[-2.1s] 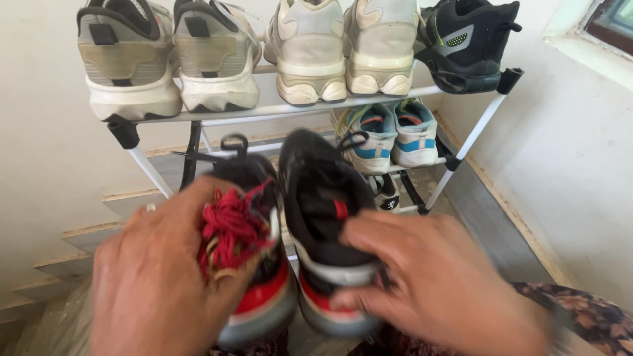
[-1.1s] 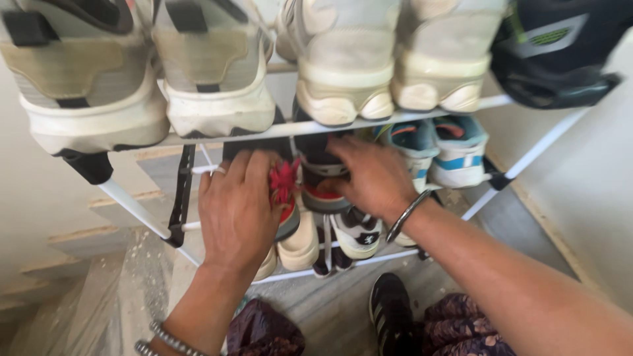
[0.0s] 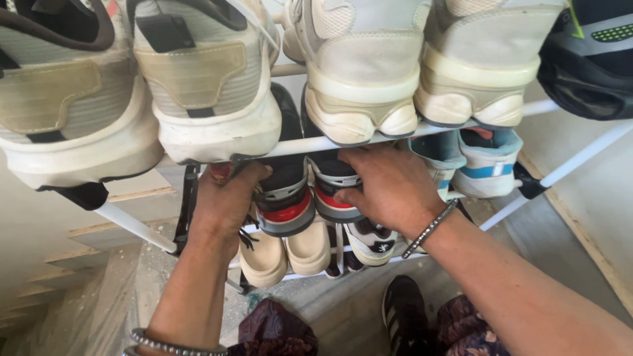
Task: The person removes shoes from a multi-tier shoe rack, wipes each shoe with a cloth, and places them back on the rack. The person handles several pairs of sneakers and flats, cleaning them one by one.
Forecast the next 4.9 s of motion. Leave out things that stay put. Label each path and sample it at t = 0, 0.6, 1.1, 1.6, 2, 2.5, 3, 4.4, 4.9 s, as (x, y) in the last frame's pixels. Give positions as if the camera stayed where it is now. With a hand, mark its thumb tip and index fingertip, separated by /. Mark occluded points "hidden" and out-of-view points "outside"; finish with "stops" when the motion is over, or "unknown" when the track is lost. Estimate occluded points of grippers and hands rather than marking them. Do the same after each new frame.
red cloth: (220, 172) (225, 164) outside (326, 313) (186, 270) (211, 224) (230, 218) (488, 239) (468, 239)
black sneaker with red heel: (281, 183) (287, 179) (269, 191) stops
black sneaker with green stripes: (405, 314) (405, 314) (405, 314) (402, 321) (277, 339) (224, 153) (223, 157) (208, 203) (208, 203)
black sneaker with green stripes: (590, 59) (590, 59) (590, 59) (590, 59) (590, 59) (590, 59) (590, 59) (590, 59) (617, 38)
left hand: (268, 170)/(265, 162) (270, 162)/(263, 153) outside/(352, 334) (301, 318)/(310, 299) (157, 289)/(167, 273) (189, 247)/(186, 229) (219, 239)/(209, 224) (483, 252)/(504, 213) (461, 257)/(479, 222)
right hand: (342, 198)/(346, 157) (352, 191)/(353, 144) outside outside/(393, 354) outside (229, 222)/(201, 204) (235, 207)/(198, 180) (625, 91)/outside (567, 91)/outside

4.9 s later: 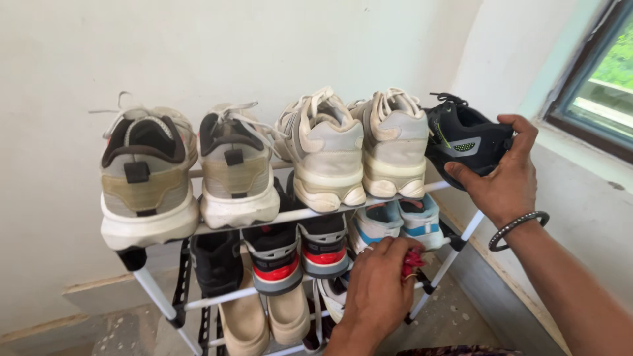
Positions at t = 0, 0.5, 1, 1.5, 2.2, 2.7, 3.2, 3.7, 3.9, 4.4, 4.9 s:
red cloth: (411, 262) (396, 266) (398, 270) (368, 243) (351, 243) (373, 238) (362, 227) (322, 223) (322, 220) (341, 217) (257, 254)
black sneaker with green stripes: (467, 141) (486, 106) (466, 133) (473, 139) stops
chunky white sneaker: (394, 143) (394, 143) (394, 143) (394, 143) (394, 139) (421, 138) (417, 149) stops
chunky white sneaker: (322, 150) (322, 150) (322, 150) (322, 150) (322, 150) (322, 150) (322, 150) (326, 145) (330, 146) (353, 156) (347, 153)
left hand: (409, 276)/(415, 250) (392, 282)/(401, 249) (394, 283)/(402, 252) (372, 255)/(373, 226) (360, 245)/(349, 219) (380, 240)/(369, 207) (362, 225)/(361, 194) (321, 224)/(303, 182) (326, 222)/(304, 180) (334, 218)/(327, 180) (265, 241)/(230, 209)
right hand: (450, 169)/(508, 121) (477, 131)/(554, 89) (450, 156)/(507, 108) (464, 153)/(526, 106) (366, 181)/(438, 118) (408, 169)/(466, 117) (379, 177)/(427, 145) (300, 189)/(369, 131) (306, 185)/(374, 134) (340, 185)/(394, 141) (267, 221)/(307, 164)

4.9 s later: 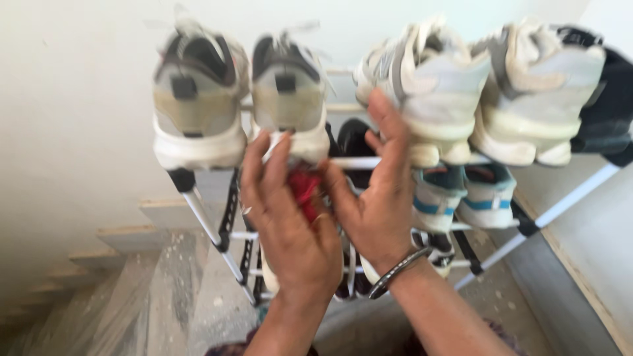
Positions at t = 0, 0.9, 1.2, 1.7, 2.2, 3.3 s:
red cloth: (305, 193) (292, 190) (299, 190) (319, 197) (311, 196) (194, 194)
grey and tan sneaker: (288, 99) (288, 99) (302, 92) (328, 97) (327, 98) (301, 97)
left hand: (315, 182)/(283, 136) (306, 208)/(257, 144) (311, 205)/(258, 144) (332, 203)/(297, 141) (320, 202)/(292, 144) (220, 192)/(156, 140)
right hand: (320, 161)/(379, 99) (279, 155)/(345, 74) (276, 134)/(334, 54) (314, 131)/(362, 63) (312, 138)/(371, 65) (182, 194)/(211, 114)

